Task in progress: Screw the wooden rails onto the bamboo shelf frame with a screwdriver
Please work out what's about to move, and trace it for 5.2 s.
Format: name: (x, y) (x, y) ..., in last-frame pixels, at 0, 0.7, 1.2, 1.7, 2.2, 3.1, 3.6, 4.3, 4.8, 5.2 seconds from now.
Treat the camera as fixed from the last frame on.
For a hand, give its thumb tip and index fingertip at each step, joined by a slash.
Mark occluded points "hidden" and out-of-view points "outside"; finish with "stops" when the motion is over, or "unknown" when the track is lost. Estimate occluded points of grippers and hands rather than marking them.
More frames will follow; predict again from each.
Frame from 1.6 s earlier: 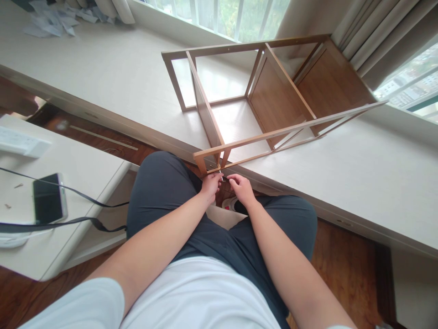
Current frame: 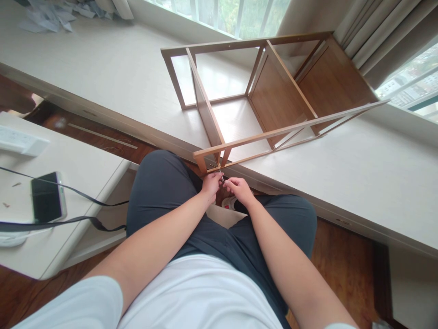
right hand: (225, 182)/(225, 188) (224, 185)/(218, 183) (226, 183)/(220, 183) (226, 182)/(225, 184) (226, 183)/(226, 182) (227, 182)/(224, 180) (227, 183)/(224, 180) (228, 181)/(226, 179) (229, 181)/(227, 181) (225, 185)/(220, 181)

